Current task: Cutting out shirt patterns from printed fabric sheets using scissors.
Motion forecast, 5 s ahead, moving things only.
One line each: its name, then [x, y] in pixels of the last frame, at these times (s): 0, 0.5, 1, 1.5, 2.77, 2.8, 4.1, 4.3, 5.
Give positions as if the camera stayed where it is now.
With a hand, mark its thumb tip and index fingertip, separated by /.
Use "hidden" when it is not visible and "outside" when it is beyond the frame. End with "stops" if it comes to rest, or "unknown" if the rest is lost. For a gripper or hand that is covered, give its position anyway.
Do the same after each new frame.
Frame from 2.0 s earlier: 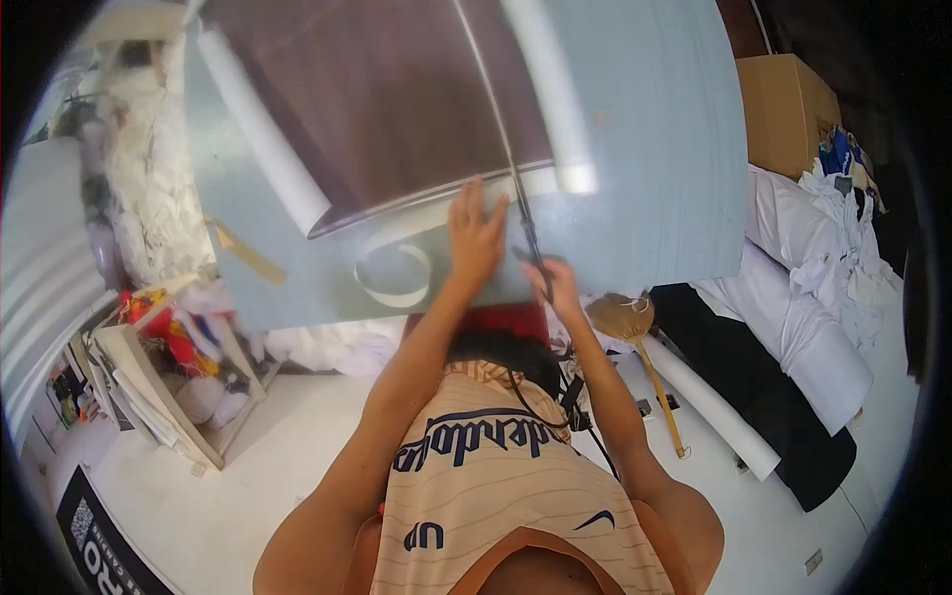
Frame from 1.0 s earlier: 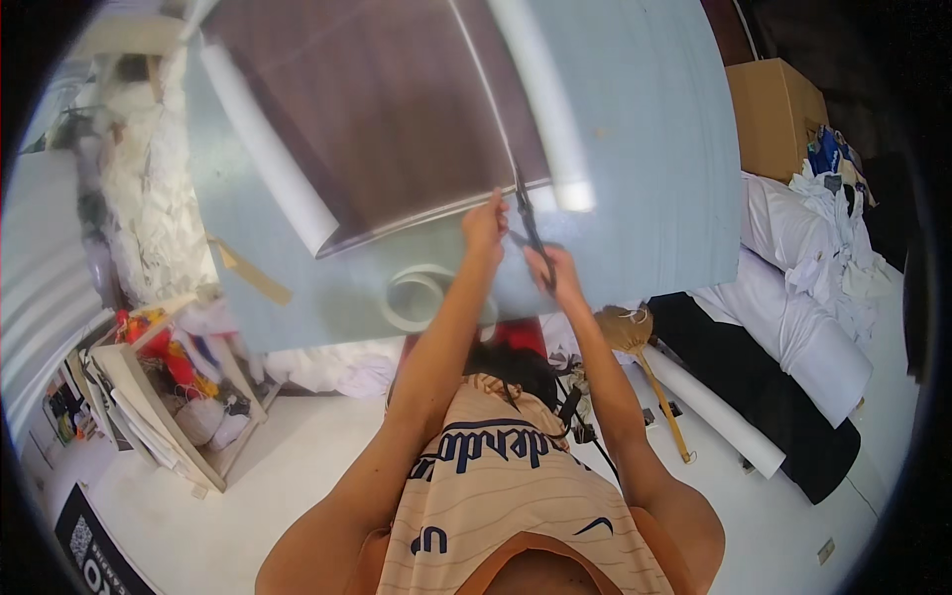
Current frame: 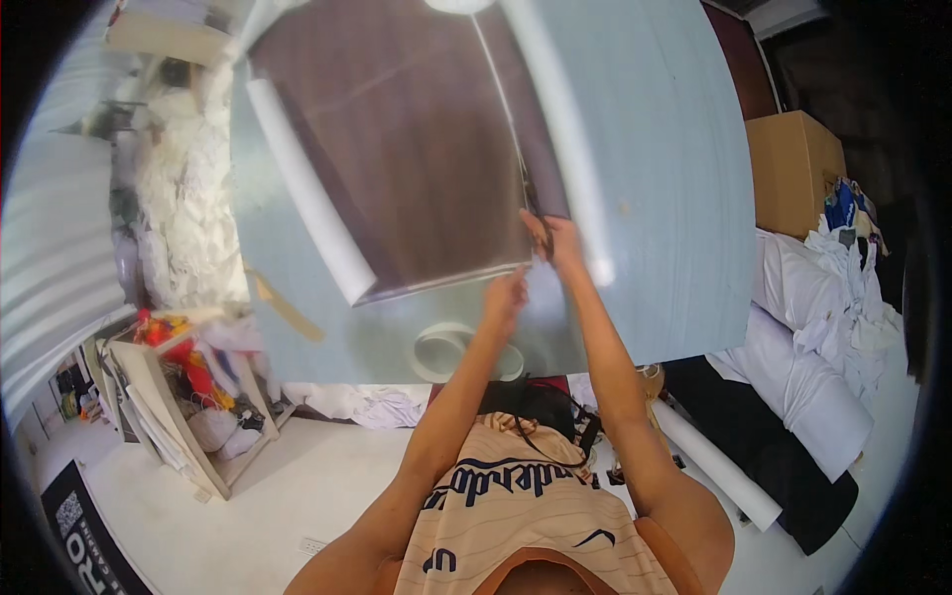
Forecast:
black scissors: [534, 205] [510, 130] [484, 55] [489, 31] outside outside [460, 17] [449, 12] outside
plain brown shirt panel sheet with white back: [409, 149] [395, 128] [382, 119] [385, 109] [383, 105] [384, 105] [376, 103] [376, 103] [361, 107]
right hand: [522, 217]/[539, 240] [502, 149]/[519, 171] [478, 71]/[498, 92] [486, 41]/[506, 60] [515, 4]/[549, 8] [515, 3]/[549, 7] [455, 32]/[477, 42] [441, 25]/[466, 37] [416, 8]/[435, 25]

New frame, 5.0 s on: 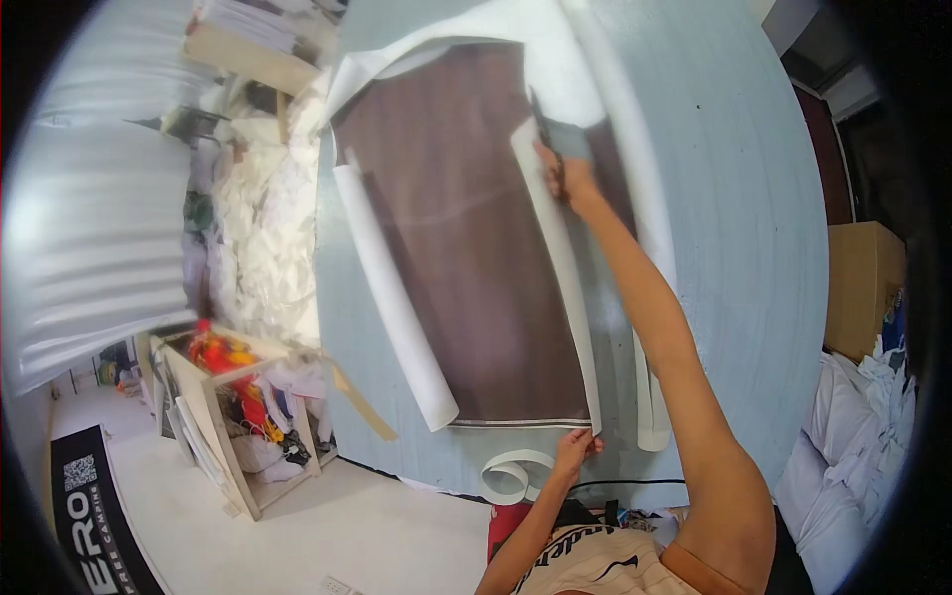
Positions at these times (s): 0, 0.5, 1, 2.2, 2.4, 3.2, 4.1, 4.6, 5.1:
black scissors: [546, 140] [535, 100] [542, 81] [484, 474] [476, 486] hidden hidden hidden hidden
plain brown shirt panel sheet with white back: [464, 241] [465, 235] [472, 236] [373, 329] [373, 335] [384, 376] [289, 466] [156, 257] [133, 164]
left hand: [591, 428]/[599, 432] [592, 428]/[598, 435] [600, 425]/[603, 433] [337, 484]/[336, 474] [336, 473]/[335, 462] [293, 437]/[294, 429] [271, 411]/[274, 404] [229, 346]/[232, 340] [166, 334]/[167, 337]
right hand: [536, 144]/[555, 169] [526, 104]/[539, 129] [523, 83]/[539, 110] [493, 484]/[504, 480] [406, 456]/[426, 444] [423, 490]/[435, 487] [119, 499]/[118, 503] unknown

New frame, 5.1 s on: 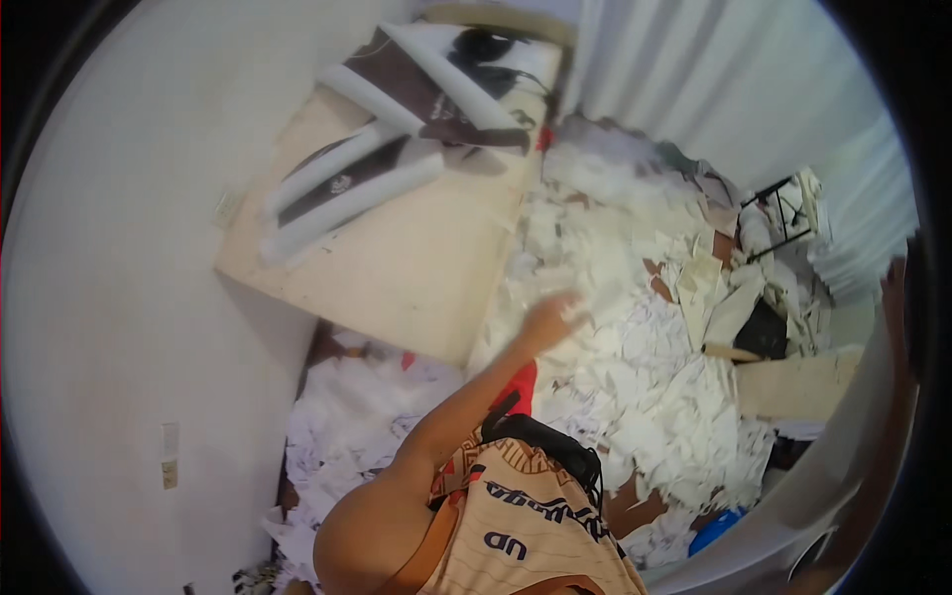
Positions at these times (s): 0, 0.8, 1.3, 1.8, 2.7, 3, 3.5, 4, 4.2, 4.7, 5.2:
plain brown shirt panel sheet with white back: [811, 498] [641, 49] [554, 13] outside outside outside [557, 10] [550, 6] [550, 3] [549, 4] [560, 1]
brown shirt panel sheet with logo and white back: [424, 92] [428, 81] [473, 65] [483, 20] stops
left hand: [583, 318]/[575, 299] [362, 75]/[357, 89] [407, 43]/[372, 46] [479, 23]/[461, 41] outside [540, 14]/[529, 13] [565, 31]/[556, 33] [578, 40]/[570, 40] [579, 39]/[571, 39] [578, 34]/[572, 34] [571, 22]/[559, 18]
right hand: [885, 285]/[893, 280] outside unknown

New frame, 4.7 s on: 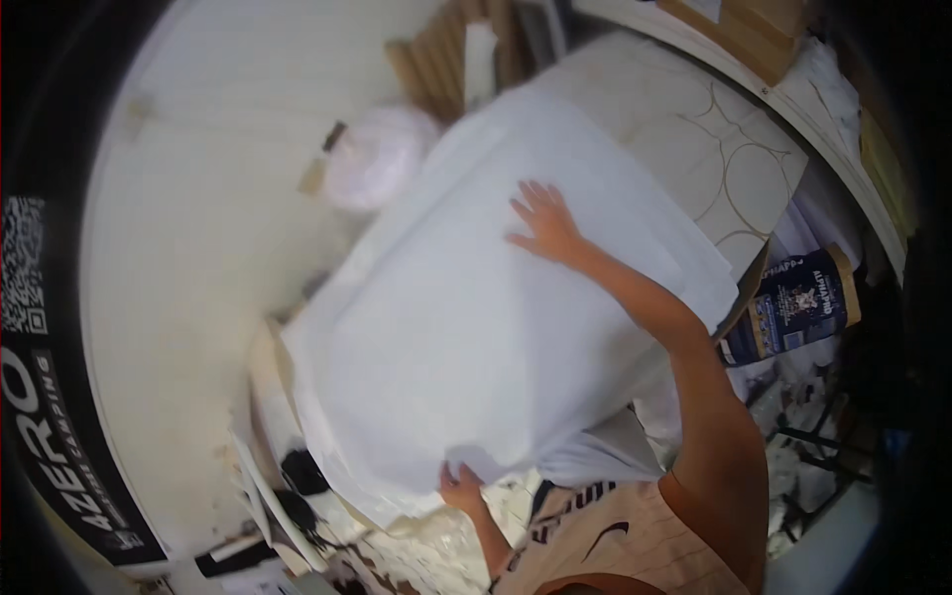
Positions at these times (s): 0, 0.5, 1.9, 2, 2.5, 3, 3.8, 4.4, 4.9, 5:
plain brown shirt panel sheet with white back: [483, 312] [506, 320] [512, 318] [514, 318] [511, 317] [498, 311] [468, 323] stops
left hand: [459, 463]/[441, 461] [475, 423]/[441, 415] [486, 406]/[446, 400] unknown
right hand: [520, 216]/[520, 193] [661, 282]/[674, 259] [592, 393]/[583, 350] [606, 406]/[589, 361] [698, 319]/[706, 279] [677, 317]/[684, 294] [458, 209]/[445, 188] [479, 200]/[469, 168] [443, 258]/[427, 232] [443, 244]/[429, 214]

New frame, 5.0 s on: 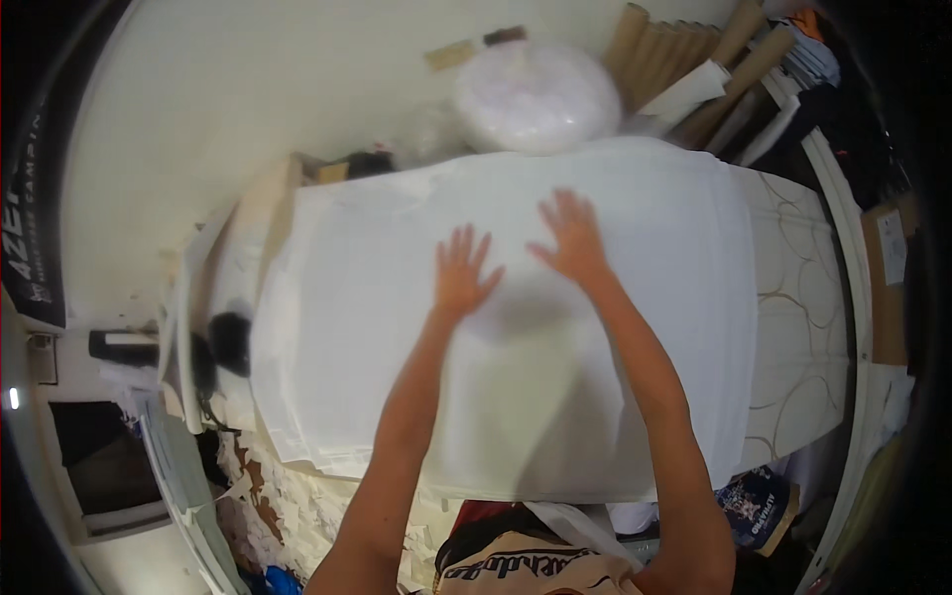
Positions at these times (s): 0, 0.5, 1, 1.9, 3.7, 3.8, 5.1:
brown shirt panel sheet with logo and white back: [186, 327] [186, 327] [186, 327] [180, 339] [158, 390] [175, 383] [551, 355]
left hand: [501, 270]/[488, 234] [484, 309]/[457, 283] [405, 329]/[376, 304] [197, 360]/[175, 349] [79, 415]/[66, 379] [88, 398]/[76, 359] [446, 336]/[426, 293]
right hand: [542, 244]/[552, 205] [580, 317]/[601, 273] [579, 316]/[602, 273] [458, 429]/[471, 408] [197, 286]/[219, 258] [221, 282]/[252, 251] [652, 378]/[679, 358]

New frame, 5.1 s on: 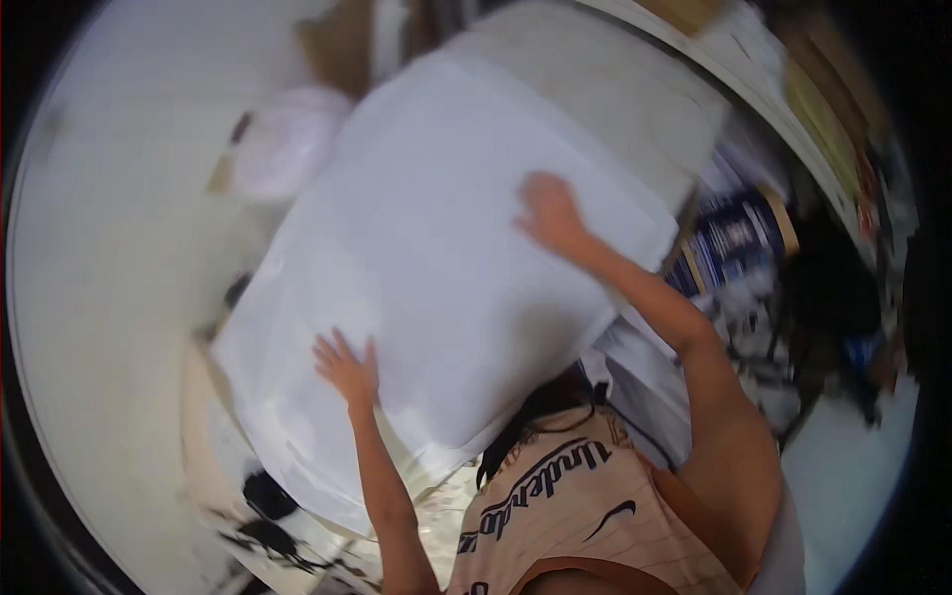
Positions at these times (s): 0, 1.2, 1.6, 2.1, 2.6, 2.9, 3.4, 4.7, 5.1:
brown shirt panel sheet with logo and white back: [446, 283] [394, 304] [402, 282] [394, 284] [395, 294] [386, 294] [389, 291] [397, 275] [397, 275]
left hand: [370, 341]/[332, 328] [265, 297]/[242, 308] [286, 286]/[308, 304] [285, 322]/[247, 304] [271, 309]/[259, 312] [254, 299]/[252, 290] [271, 305]/[242, 284] [340, 217]/[312, 201] [363, 188]/[334, 179]
right hand: [519, 222]/[521, 190] [501, 277]/[498, 240] [508, 272]/[506, 235] [503, 277]/[500, 238] [499, 277]/[496, 238] stops

